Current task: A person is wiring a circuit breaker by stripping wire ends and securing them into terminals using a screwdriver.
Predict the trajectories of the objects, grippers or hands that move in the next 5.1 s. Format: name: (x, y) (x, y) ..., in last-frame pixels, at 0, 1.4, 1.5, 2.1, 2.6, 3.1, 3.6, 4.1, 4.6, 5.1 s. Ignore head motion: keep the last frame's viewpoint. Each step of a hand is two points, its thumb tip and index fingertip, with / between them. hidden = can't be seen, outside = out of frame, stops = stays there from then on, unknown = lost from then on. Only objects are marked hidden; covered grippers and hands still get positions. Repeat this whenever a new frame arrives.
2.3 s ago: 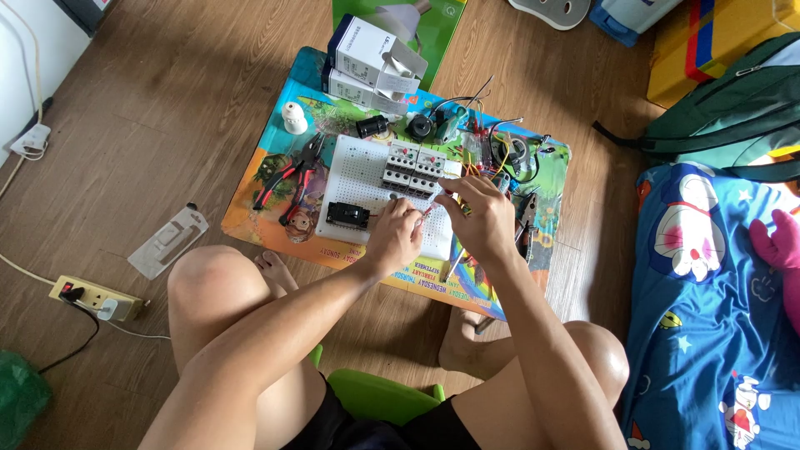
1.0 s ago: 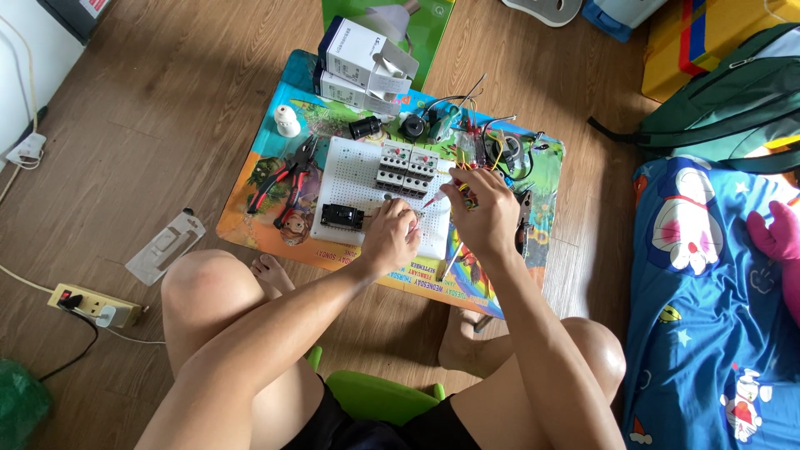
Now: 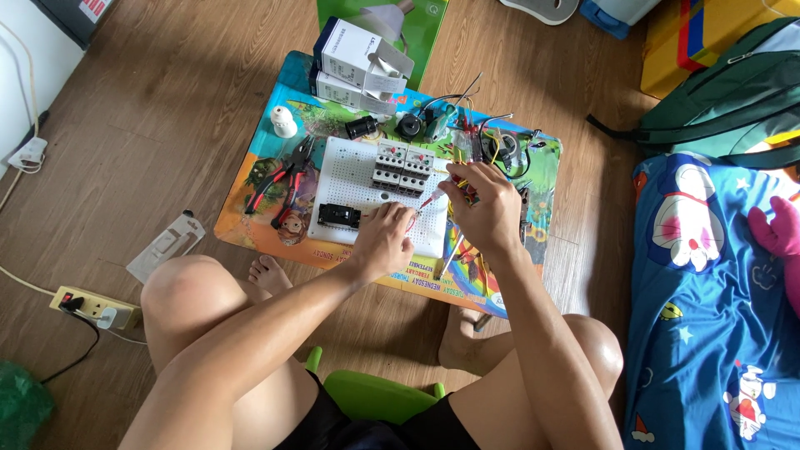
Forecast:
left hand: (407, 238)/(413, 216) (341, 148)/(332, 137) (346, 149)/(336, 139) (354, 153)/(344, 141) (353, 152)/(342, 141) (351, 151)/(342, 140) (374, 163)/(369, 153) stops
right hand: (443, 181)/(449, 168) (460, 219)/(459, 223) (456, 222)/(459, 228) (462, 211)/(467, 221) (481, 230)/(479, 232) (481, 236)/(477, 238) (465, 212)/(465, 208) (486, 222)/(484, 226) (455, 216)/(459, 219) (483, 203)/(489, 207)

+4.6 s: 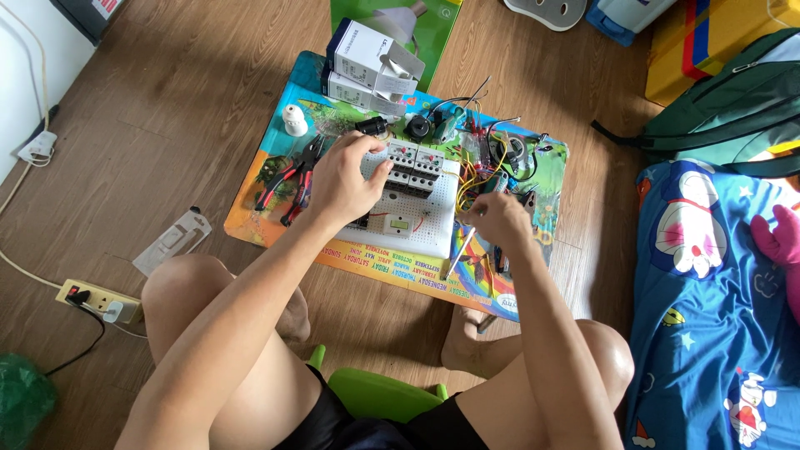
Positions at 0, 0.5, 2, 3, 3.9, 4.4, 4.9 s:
yellow wire: hidden (484, 186) (394, 192) (342, 195) (370, 154) (405, 202) (412, 197)
left hand: (386, 165)/(381, 154) (386, 165)/(382, 153) (405, 157)/(413, 156) (389, 160)/(384, 191) (374, 167)/(366, 182) (403, 211)/(403, 229) (410, 201)/(415, 213)
right hand: (464, 216)/(467, 219) (492, 204)/(497, 208) (419, 227)/(422, 234) (491, 187)/(470, 165) (458, 202)/(467, 188) (429, 194)/(419, 188) (432, 186)/(427, 195)

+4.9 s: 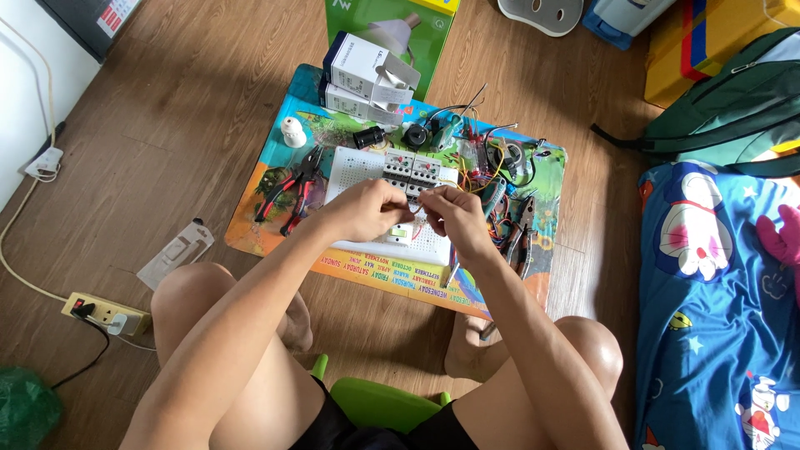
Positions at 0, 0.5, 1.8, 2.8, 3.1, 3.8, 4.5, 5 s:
green and grey screwdriver: (488, 206) hidden (518, 137) (414, 113) (412, 112) (414, 117) stops
yellow wire: (406, 206) (341, 188) (330, 183) (343, 185) (343, 187) (347, 191) (364, 190) (366, 193)
left hand: (403, 211)/(409, 222) (389, 194)/(388, 203) (381, 191)/(386, 196) (377, 197)/(383, 204) (384, 195)/(388, 201) (391, 195)/(395, 203) (387, 191)/(393, 192) (386, 197)/(392, 197)
right hand: (426, 195)/(421, 204) (450, 186)/(453, 184) (534, 136)/(594, 72) (425, 115)/(454, 71) (422, 107)/(450, 66) (423, 108)/(447, 74) stops

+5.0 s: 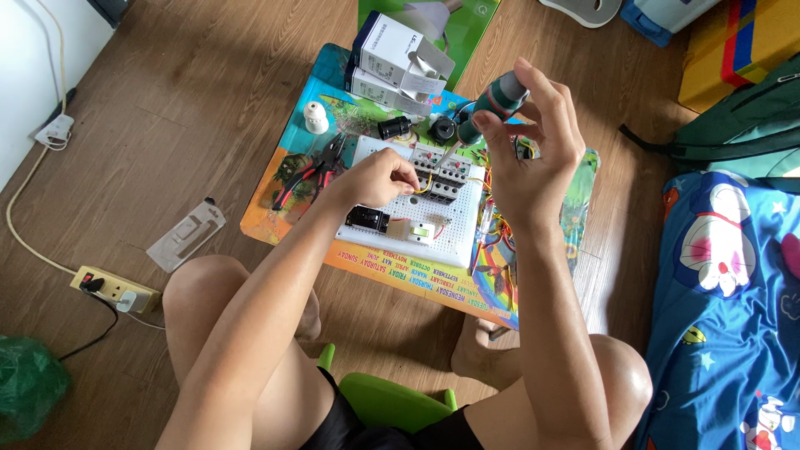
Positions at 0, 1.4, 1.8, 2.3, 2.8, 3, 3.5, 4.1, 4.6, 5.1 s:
green and grey screwdriver: (479, 122) (493, 121) (463, 121) (457, 122) (440, 127) (417, 135) (458, 117) (452, 109) (451, 117) (443, 119)
yellow wire: (394, 188) (396, 188) (378, 187) (371, 186) (381, 187) (382, 187) (385, 186) (367, 186) stops
left hand: (414, 192)/(420, 193) (423, 191)/(427, 193) (391, 182)/(396, 191) (391, 183)/(396, 191) (395, 186)/(395, 193) (398, 180)/(396, 175) (389, 185)/(399, 193) (389, 187)/(384, 202) stops
right hand: (479, 108)/(514, 71) (501, 102)/(537, 64) (467, 111)/(504, 75) (464, 111)/(502, 77) (417, 139)/(451, 93) (389, 159)/(398, 126) (444, 120)/(480, 86) (456, 81)/(485, 62) (466, 96)/(457, 61) (462, 104)/(468, 57)

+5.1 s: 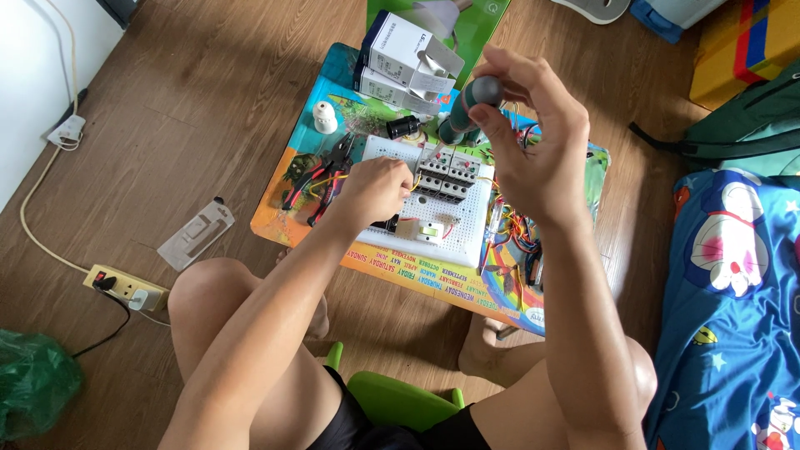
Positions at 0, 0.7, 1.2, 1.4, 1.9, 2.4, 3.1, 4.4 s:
yellow wire: (378, 185) (377, 185) (378, 184) (378, 183) (378, 183) (378, 182) (373, 179) (361, 170)
right hand: (478, 104)/(486, 57) (469, 114)/(450, 74) (463, 103)/(466, 78) (482, 103)/(463, 73) (472, 109)/(464, 72) (459, 107)/(467, 75) (464, 109)/(469, 69) (470, 119)/(479, 56)

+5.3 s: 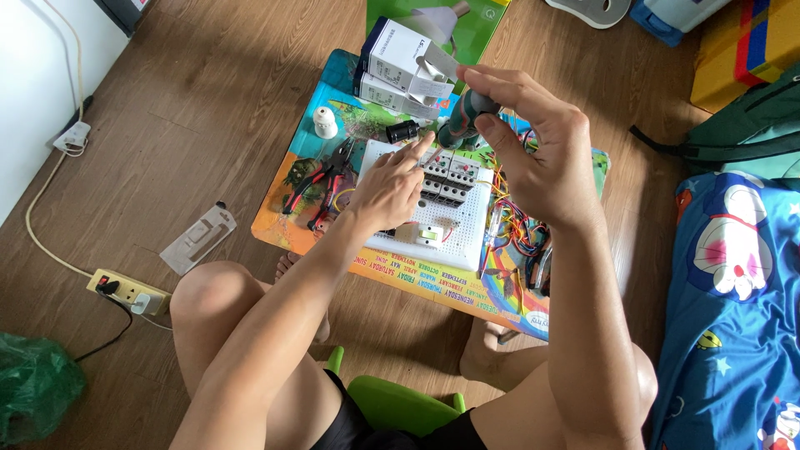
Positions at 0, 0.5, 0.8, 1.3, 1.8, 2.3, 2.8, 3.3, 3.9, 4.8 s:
right hand: (481, 119)/(465, 80) (469, 114)/(467, 79) (472, 125)/(457, 72) (474, 125)/(460, 78) (455, 114)/(459, 79) (448, 114)/(464, 75) (461, 113)/(473, 80) (463, 126)/(451, 79) (467, 121)/(458, 81) (461, 120)/(464, 84)

